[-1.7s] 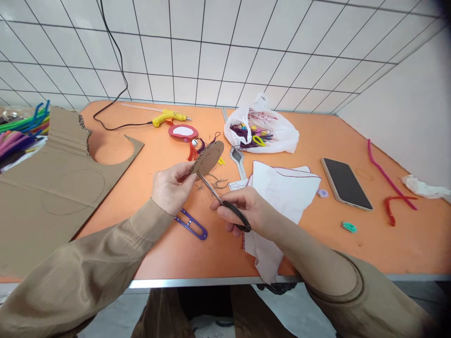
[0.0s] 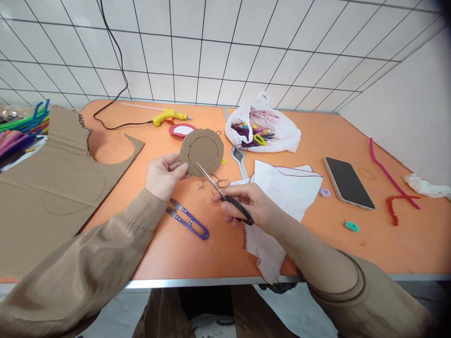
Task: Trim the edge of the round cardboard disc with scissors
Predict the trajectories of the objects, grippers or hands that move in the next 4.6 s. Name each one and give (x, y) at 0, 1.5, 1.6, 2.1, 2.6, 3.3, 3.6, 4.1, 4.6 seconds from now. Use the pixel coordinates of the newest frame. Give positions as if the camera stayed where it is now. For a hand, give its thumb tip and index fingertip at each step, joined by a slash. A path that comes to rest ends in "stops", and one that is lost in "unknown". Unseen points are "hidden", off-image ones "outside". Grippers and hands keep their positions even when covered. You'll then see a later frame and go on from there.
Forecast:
round cardboard disc: (202, 152) (207, 158) (208, 158) (208, 159) (210, 162) (209, 161) (202, 158) (207, 164) (208, 162)
left hand: (196, 164)/(193, 158) (198, 167)/(195, 161) (198, 167)/(195, 162) (201, 171)/(200, 164) (201, 176)/(202, 168) (201, 170)/(199, 161) (192, 160)/(191, 151) (196, 165)/(194, 154) (200, 170)/(197, 157)
right hand: (211, 210)/(213, 205) (215, 208)/(217, 211) (215, 208)/(218, 212) (215, 208)/(229, 217) (217, 208)/(234, 221) (216, 209)/(227, 217) (213, 212)/(218, 213) (214, 209)/(214, 210) (218, 201)/(216, 209)

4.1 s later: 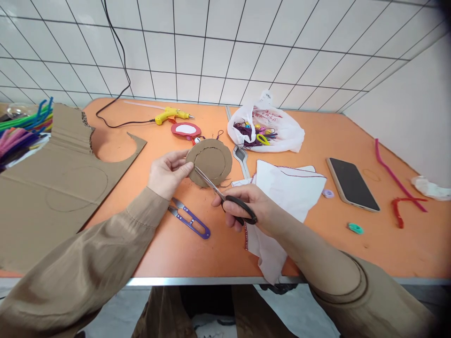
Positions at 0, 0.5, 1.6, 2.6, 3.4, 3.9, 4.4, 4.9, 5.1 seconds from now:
round cardboard disc: (209, 162) (210, 161) (208, 158) (209, 159) (195, 156) (200, 157) (212, 180) (209, 183) (210, 183)
black-handled scissors: (225, 197) (227, 196) (226, 195) (222, 194) (237, 170) (249, 161) stops
left hand: (198, 164)/(196, 153) (202, 168)/(199, 156) (201, 171)/(198, 157) (199, 168)/(196, 154) (180, 158)/(177, 151) (185, 156)/(180, 146) (213, 177)/(212, 161) (212, 178)/(210, 162) (212, 178)/(213, 167)
right hand: (216, 208)/(216, 209) (220, 200)/(217, 208) (220, 198)/(216, 207) (214, 201)/(219, 209) (221, 182)/(228, 168) (239, 166)/(235, 157) (231, 181)/(236, 165) stops

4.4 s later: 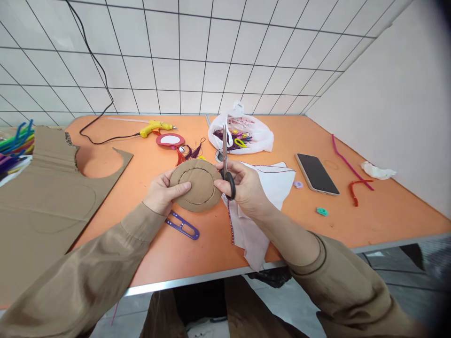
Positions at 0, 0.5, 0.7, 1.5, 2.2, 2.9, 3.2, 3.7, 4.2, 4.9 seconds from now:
round cardboard disc: (196, 185) (194, 188) (194, 188) (196, 195) (202, 188) (197, 182) (195, 183) (190, 183) (187, 186) (178, 180)
black-handled scissors: (225, 167) (223, 167) (225, 167) (220, 169) (231, 165) (225, 179) (218, 182) (210, 187) (214, 180) (208, 183)
left hand: (195, 182)/(194, 168) (195, 183)/(193, 169) (194, 183)/(196, 173) (197, 189)/(199, 182) (201, 193)/(203, 183) (195, 180)/(196, 172) (191, 179)/(188, 166) (186, 179)/(183, 156) (176, 168)/(180, 157) (165, 155)/(172, 153)
right hand: (211, 184)/(216, 169) (211, 181)/(213, 170) (212, 183)/(214, 170) (208, 187)/(211, 173) (217, 174)/(220, 165) (209, 192)/(210, 180) (206, 194)/(204, 180) (200, 201)/(197, 183) (198, 200)/(202, 177) (200, 202)/(201, 182)

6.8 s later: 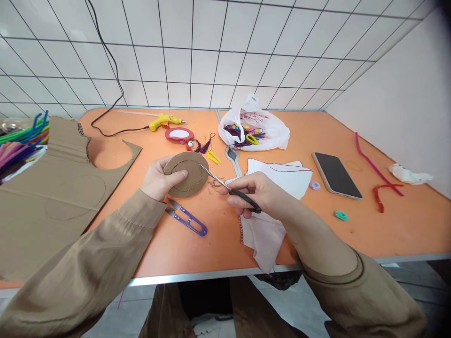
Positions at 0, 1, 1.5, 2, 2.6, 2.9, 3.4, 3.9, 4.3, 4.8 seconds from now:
round cardboard disc: (186, 175) (186, 175) (183, 169) (203, 184) (209, 174) (210, 176) (184, 164) (181, 155) (181, 156) (179, 150)
black-handled scissors: (229, 189) (227, 190) (232, 178) (235, 165) (243, 161) (244, 162) (236, 176) (222, 187) stops
left hand: (193, 171)/(190, 161) (193, 173)/(192, 164) (190, 167)/(187, 158) (189, 159)/(203, 168) (194, 169)/(196, 175) (197, 173)/(198, 178) (182, 157)/(178, 159) (178, 153)/(174, 147) (183, 158)/(184, 149) (184, 162)/(180, 149)
right hand: (222, 204)/(221, 201) (220, 204)/(223, 206) (223, 191)/(225, 187) (219, 183)/(221, 168) (226, 173)/(227, 157) (227, 173)/(230, 159) (240, 172)/(222, 180) (230, 175)/(211, 199) stops

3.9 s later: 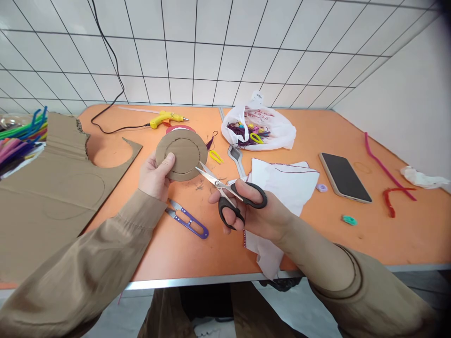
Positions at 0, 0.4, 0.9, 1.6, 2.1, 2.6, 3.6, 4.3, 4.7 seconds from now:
left hand: (180, 152)/(175, 146) (184, 158)/(186, 148) (185, 162)/(181, 147) (188, 163)/(185, 154) (190, 163)/(185, 153) (194, 165)/(188, 159) (191, 166)/(185, 162) (189, 163)/(184, 161) (190, 163)/(184, 162)
right hand: (234, 177)/(214, 201) (234, 179)/(214, 199) (234, 180)/(217, 201) (236, 179)/(219, 202) (236, 178)/(216, 199) (237, 176)/(217, 199) (238, 174)/(225, 202) (237, 178)/(223, 200) (230, 179)/(217, 200)

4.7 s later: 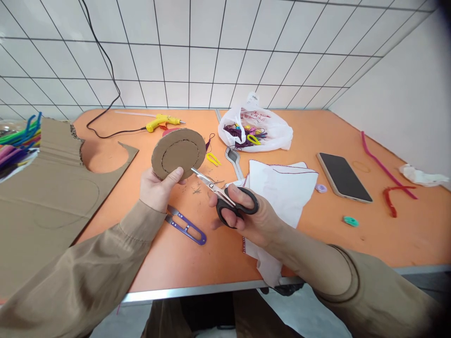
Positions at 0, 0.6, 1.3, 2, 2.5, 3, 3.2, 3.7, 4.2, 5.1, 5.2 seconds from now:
round cardboard disc: (179, 155) (179, 155) (174, 151) (178, 155) (179, 153) (168, 148) (172, 149) (174, 150) stops
left hand: (186, 167)/(181, 166) (186, 166)/(180, 163) (182, 164)/(176, 159) (187, 167)/(182, 167) (184, 164)/(178, 163) (180, 161)/(174, 157) (181, 162)/(176, 158) (185, 164)/(178, 162) (187, 167)/(181, 166) (185, 166)/(177, 159) (185, 166)/(178, 160)
right hand: (226, 184)/(214, 206) (225, 184)/(210, 206) (229, 184)/(211, 207) (226, 188)/(206, 207) (220, 192)/(205, 207) (226, 192)/(203, 210) (228, 188)/(209, 210) (229, 189)/(208, 210) (228, 178)/(212, 208) (231, 173)/(218, 202) (232, 173)/(218, 202)

